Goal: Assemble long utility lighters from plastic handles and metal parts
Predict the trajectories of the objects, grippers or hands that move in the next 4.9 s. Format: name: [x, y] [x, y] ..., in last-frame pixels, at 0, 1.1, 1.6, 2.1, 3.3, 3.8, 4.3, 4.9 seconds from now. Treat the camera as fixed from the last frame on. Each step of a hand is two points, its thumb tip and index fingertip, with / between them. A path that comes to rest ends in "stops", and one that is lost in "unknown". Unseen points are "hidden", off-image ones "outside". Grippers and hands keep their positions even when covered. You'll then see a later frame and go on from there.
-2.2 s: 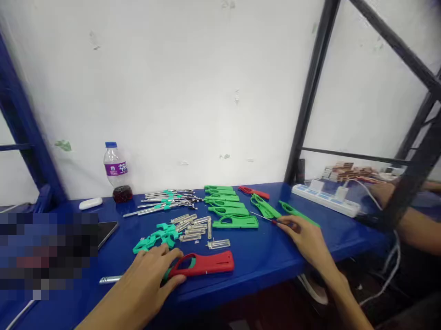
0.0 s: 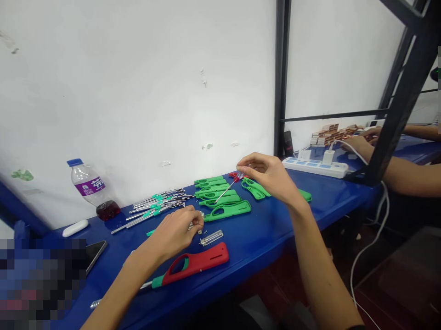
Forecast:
red utility lighter with metal nozzle: [174, 273] [174, 273] [174, 273] [174, 273] [168, 278] [166, 280] [158, 284] [143, 291]
small screwdriver with red and clear handle: [227, 189] [186, 220] [184, 219] [184, 215] [219, 224] [217, 229] [211, 227] [193, 228]
left hand: [199, 224]/[201, 231] [171, 247]/[181, 242] [163, 245]/[175, 241] [164, 245]/[176, 240] [219, 244]/[215, 221] [216, 250]/[222, 239] [207, 266]/[213, 254] [196, 261]/[201, 254]
right hand: [239, 168]/[238, 169] [185, 201]/[182, 200] [191, 195]/[187, 195] [197, 191]/[185, 191] [215, 207]/[205, 206] [212, 215]/[205, 216] [200, 211]/[200, 205] [186, 213]/[175, 211]

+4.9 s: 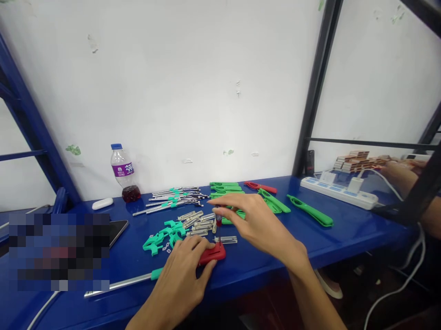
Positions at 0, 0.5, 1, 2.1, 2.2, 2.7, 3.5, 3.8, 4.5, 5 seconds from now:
red utility lighter with metal nozzle: [160, 273] [159, 272] [160, 271] [156, 282] stops
small screwdriver with red and clear handle: [219, 224] [227, 225] [227, 225] [216, 231] [213, 231] [211, 231] [216, 231] stops
left hand: [211, 257]/[215, 252] [212, 258]/[216, 252] [213, 259]/[217, 251] [206, 245]/[217, 252] [206, 245]/[217, 253] [208, 246]/[218, 252] [206, 252]/[219, 246] [209, 246]/[216, 251] stops
right hand: [215, 208]/[204, 204] [232, 208]/[220, 204] [218, 193]/[243, 216] [212, 198]/[210, 211] [203, 221]/[196, 222] [198, 225]/[211, 221] [200, 220]/[233, 217] [194, 222]/[212, 219] [203, 219]/[206, 226] [204, 214]/[207, 217]

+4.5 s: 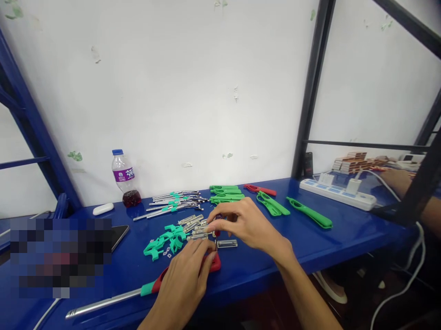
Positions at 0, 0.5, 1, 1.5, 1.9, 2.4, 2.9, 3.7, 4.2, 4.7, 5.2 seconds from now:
small screwdriver with red and clear handle: [216, 233] [216, 232] [216, 235] [216, 231] [213, 234] [218, 237] [220, 237] [239, 214] [247, 227] [248, 246] [250, 249]
left hand: [209, 251]/[215, 257] [210, 252]/[215, 260] [211, 252]/[217, 260] [211, 252]/[219, 258] [211, 253]/[216, 264] [212, 253]/[216, 260] [213, 258]/[218, 259] [221, 268]/[219, 253] stops
right hand: [203, 224]/[207, 230] [204, 218]/[207, 221] [212, 218]/[207, 227] [205, 223]/[211, 220] [208, 219]/[217, 223] [219, 216]/[231, 223] [219, 208]/[232, 224] [246, 191]/[252, 206] [249, 210]/[267, 226] [245, 219]/[260, 232] [252, 258]/[250, 250]

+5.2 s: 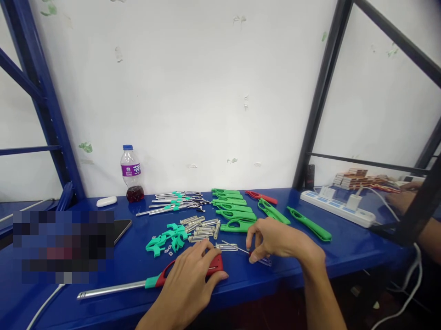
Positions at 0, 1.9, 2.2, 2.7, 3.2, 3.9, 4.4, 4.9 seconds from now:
red utility lighter with metal nozzle: [159, 280] [186, 215] [195, 210] [206, 199] [205, 199] [205, 200] [186, 216] [192, 211]
small screwdriver with red and clear handle: [251, 254] [244, 240] stops
left hand: [221, 272]/[222, 256] [198, 267]/[213, 260] [183, 236]/[187, 216] [192, 242]/[203, 228] [194, 243]/[206, 231] [194, 237]/[202, 225] [174, 223]/[184, 210] [211, 248]/[189, 211]
right hand: [252, 263]/[251, 254] [189, 222]/[179, 218] [194, 226]/[196, 209] [209, 214]/[207, 195] [209, 213]/[205, 195] [220, 196]/[206, 193] [195, 218]/[190, 212] [196, 211]/[194, 207]

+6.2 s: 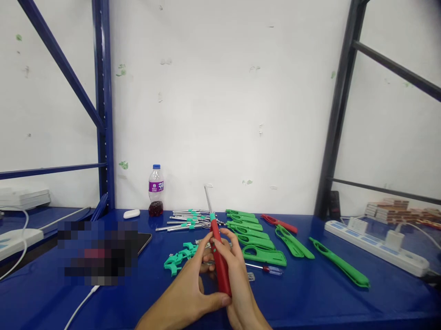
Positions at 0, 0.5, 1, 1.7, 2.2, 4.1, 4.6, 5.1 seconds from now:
red utility lighter with metal nozzle: [217, 238] [215, 237] [217, 232] [218, 229] [216, 228] [361, 262] stops
red plastic handle half, hollow side: [280, 225] [280, 225] [280, 225] [280, 225] [280, 225] [280, 225] [270, 247] [255, 278]
red plastic handle half, cover side: [280, 223] [280, 223] [280, 223] [280, 223] [280, 223] [280, 223] [271, 239] [254, 272]
left hand: [223, 298]/[213, 231] [217, 297]/[212, 228] [219, 304]/[210, 230] [223, 301]/[212, 226] [229, 308]/[206, 226] [210, 250]/[208, 239] [209, 254]/[214, 248] [206, 254]/[212, 253]
right hand: [215, 236]/[220, 230] [211, 243]/[214, 230] [210, 250]/[213, 241] [212, 251]/[209, 238] [207, 248]/[210, 229] [277, 220]/[277, 215] unknown

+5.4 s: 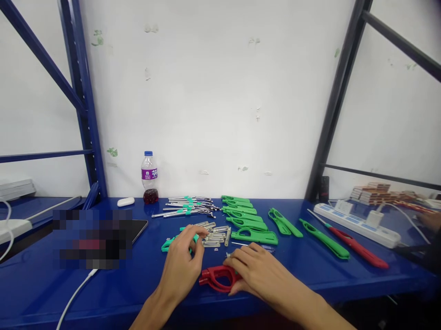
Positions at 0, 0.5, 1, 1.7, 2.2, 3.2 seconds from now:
red plastic handle half, cover side: [229, 274] [283, 257] [290, 258] [288, 257] [290, 257] [302, 262]
metal nozzle tube with teal collar and wires: hidden hidden hidden hidden [183, 206] [190, 241]
left hand: [202, 238]/[208, 237] [201, 238]/[208, 238] [188, 211]/[189, 209] [187, 214]/[186, 207] [188, 207]/[186, 199] [185, 243]/[190, 253]
right hand: [228, 301]/[226, 266] [281, 265]/[271, 247] [285, 263]/[278, 250] [275, 248]/[273, 253] [277, 247]/[275, 256] [272, 263]/[265, 255]

